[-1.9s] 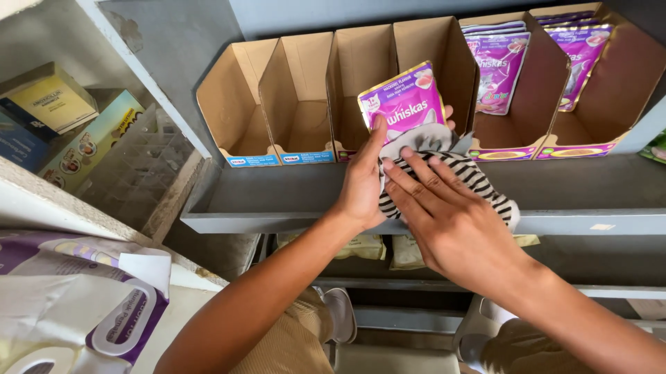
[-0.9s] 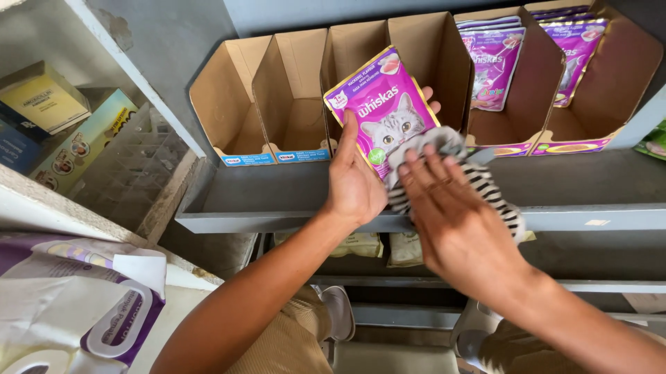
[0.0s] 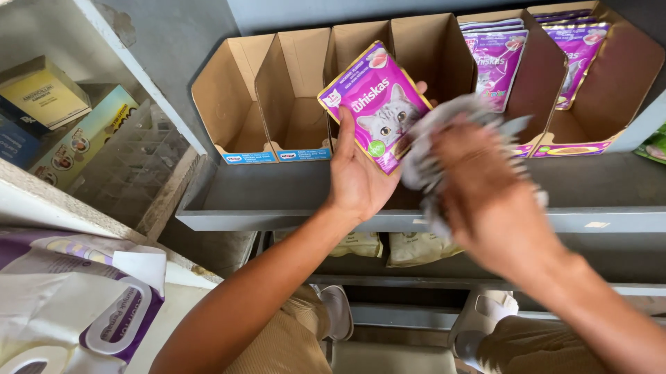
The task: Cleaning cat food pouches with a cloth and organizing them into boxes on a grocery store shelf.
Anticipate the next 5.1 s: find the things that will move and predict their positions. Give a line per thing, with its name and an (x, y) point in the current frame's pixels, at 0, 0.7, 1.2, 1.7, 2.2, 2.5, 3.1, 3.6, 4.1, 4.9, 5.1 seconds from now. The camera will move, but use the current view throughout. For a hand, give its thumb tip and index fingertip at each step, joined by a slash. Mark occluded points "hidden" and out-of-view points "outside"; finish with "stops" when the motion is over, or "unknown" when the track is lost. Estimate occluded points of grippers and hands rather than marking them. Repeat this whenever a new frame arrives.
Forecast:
purple Whiskas cat food pouch: (378, 107) (384, 110) (393, 111) (395, 116) (405, 92) (410, 119) (414, 113) (418, 107) (406, 176) (430, 130) (411, 118)
grey and black striped cloth: (463, 161) (459, 172) (436, 184) (486, 110) (435, 136) (470, 141) (416, 126) (425, 139) (438, 124) (424, 137) (437, 128)
left hand: (344, 108)/(400, 78) (349, 107)/(414, 86) (353, 108)/(418, 86) (347, 107)/(413, 93) (405, 133)/(396, 83) (401, 127)/(412, 117) (342, 108)/(412, 96) (352, 113)/(422, 103) (360, 113)/(431, 101) (357, 116)/(421, 102) (379, 121)/(421, 104)
right hand: (453, 190)/(435, 136) (437, 198)/(424, 151) (415, 214)/(393, 178) (493, 130)/(491, 68) (429, 166)/(435, 103) (458, 147)/(455, 129) (406, 178)/(397, 113) (407, 195)/(395, 127) (414, 172)/(422, 101) (411, 185)/(397, 117) (423, 181)/(420, 108)

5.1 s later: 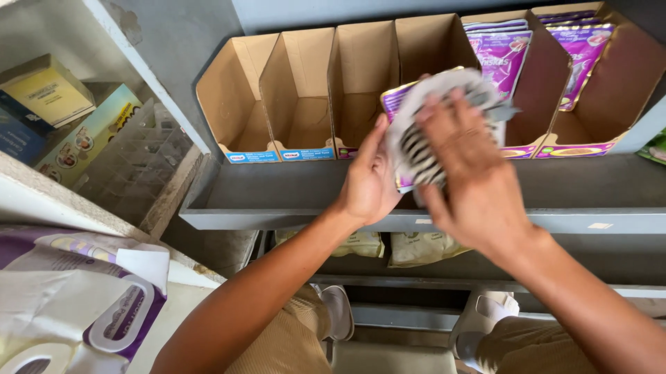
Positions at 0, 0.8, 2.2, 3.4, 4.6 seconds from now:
purple Whiskas cat food pouch: (416, 119) (422, 123) (436, 114) (422, 114) (442, 110)
grey and black striped cloth: (442, 130) (439, 128) (431, 148) (440, 143) (432, 151)
left hand: (384, 122)/(426, 105) (367, 116)/(430, 104) (367, 121)/(433, 115) (358, 116)/(423, 98) (366, 121)/(435, 116)
right hand: (428, 182)/(426, 110) (418, 179)/(420, 106) (418, 197)/(402, 136) (437, 187)/(430, 120) (423, 201)/(405, 133)

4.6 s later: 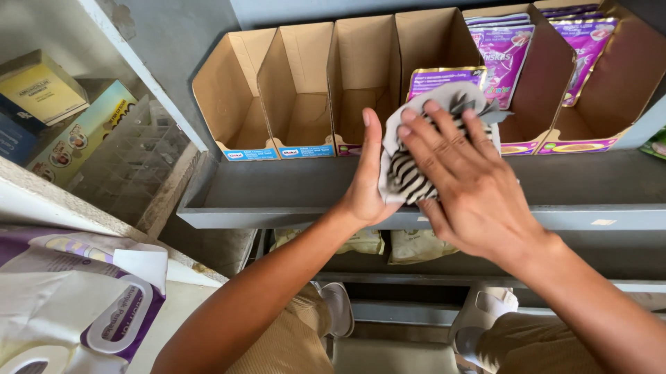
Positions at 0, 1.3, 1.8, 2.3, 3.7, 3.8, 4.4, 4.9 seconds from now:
purple Whiskas cat food pouch: (445, 104) (430, 108) (421, 105) (417, 105) (419, 106) (420, 106) (419, 108) (425, 110)
grey and black striped cloth: (435, 145) (447, 134) (437, 140) (431, 167) (432, 164) (431, 160) (437, 168) (440, 170)
left hand: (367, 115)/(437, 110) (363, 112)/(435, 100) (350, 110)/(425, 98) (338, 113)/(414, 110) (368, 113)/(417, 101) (367, 113)/(421, 109) (347, 113)/(419, 122) (361, 112)/(428, 113)
right hand: (425, 197)/(407, 128) (435, 179)/(445, 106) (433, 191)/(430, 115) (419, 212)/(400, 150) (431, 214)/(411, 145) (435, 198)/(416, 136) (430, 205)/(396, 154) (422, 214)/(395, 155)

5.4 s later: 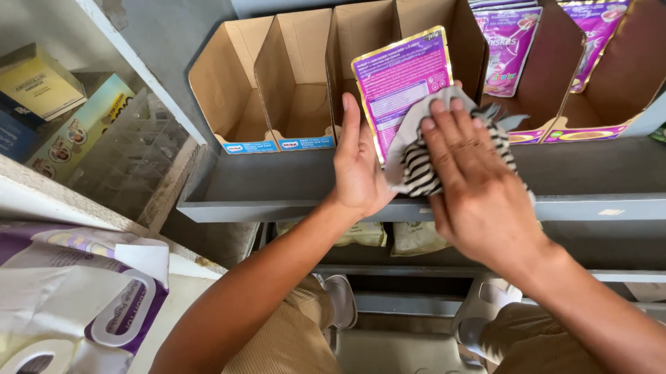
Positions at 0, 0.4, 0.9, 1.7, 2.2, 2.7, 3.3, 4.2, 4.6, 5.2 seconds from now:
purple Whiskas cat food pouch: (408, 93) (412, 97) (413, 93) (403, 98) (411, 98) (407, 95) (396, 94) (383, 95) (384, 94) (382, 89)
grey and black striped cloth: (447, 148) (431, 159) (444, 148) (436, 174) (442, 163) (449, 154) (453, 144) (449, 146) (456, 129) (445, 142)
left hand: (345, 100)/(418, 84) (370, 110)/(405, 90) (356, 98)/(434, 93) (369, 100)/(431, 77) (375, 102)/(447, 86) (374, 108)/(420, 91) (361, 101)/(403, 83) (341, 98)/(399, 83) (343, 93)/(400, 74) (342, 89)/(421, 71)
right hand: (439, 190)/(432, 118) (433, 201)/(420, 133) (439, 183)/(418, 123) (424, 210)/(405, 153) (431, 203)/(422, 135) (439, 192)/(421, 128) (447, 177)/(412, 130) (448, 183)/(417, 129) (478, 170)/(455, 98) (458, 176)/(430, 115)

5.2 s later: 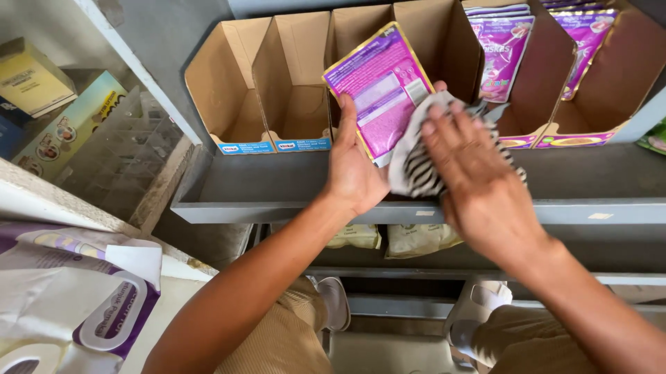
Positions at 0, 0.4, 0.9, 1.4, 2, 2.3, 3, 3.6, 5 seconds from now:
purple Whiskas cat food pouch: (381, 93) (395, 102) (387, 96) (402, 90) (417, 89) (426, 87) (418, 101) (413, 109) (388, 99)
grey and black striped cloth: (442, 148) (513, 96) (440, 153) (413, 150) (423, 128) (427, 135) (447, 134) (518, 96) (456, 148)
left hand: (342, 93)/(419, 77) (350, 97)/(418, 80) (348, 99)/(420, 88) (347, 104)/(422, 100) (344, 105)/(424, 91) (349, 107)/(429, 97) (387, 112)/(406, 61) (379, 104)/(414, 92) (356, 97)/(390, 88)
right hand: (454, 181)/(429, 120) (527, 135)/(524, 66) (437, 187)/(405, 145) (421, 175)/(381, 141) (419, 180)/(409, 106) (418, 191)/(403, 116) (426, 162)/(435, 95) (492, 113)/(534, 30) (467, 188)/(436, 127)

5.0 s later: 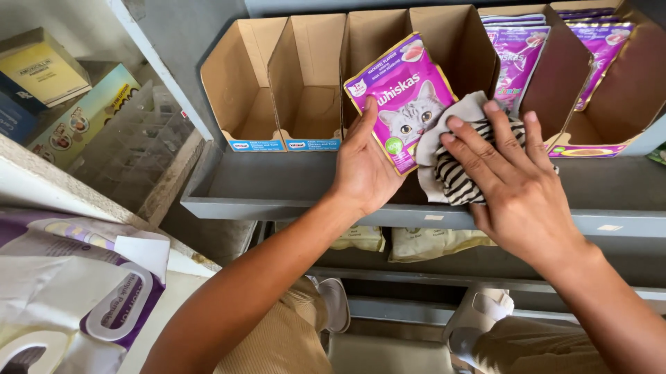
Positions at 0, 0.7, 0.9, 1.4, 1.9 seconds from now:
purple Whiskas cat food pouch: (404, 103) (475, 117) (536, 122) outside (623, 61)
grey and black striped cloth: (468, 154) (548, 157) (603, 171) (583, 215) (579, 221)
left hand: (372, 100)/(405, 92) (465, 137)/(473, 104) (542, 135)/(563, 83) outside (620, 51)/(646, 21)
right hand: (477, 193)/(450, 133) (507, 145)/(526, 170) (570, 161)/(573, 150) (588, 256)/(593, 175) (589, 259)/(595, 184)

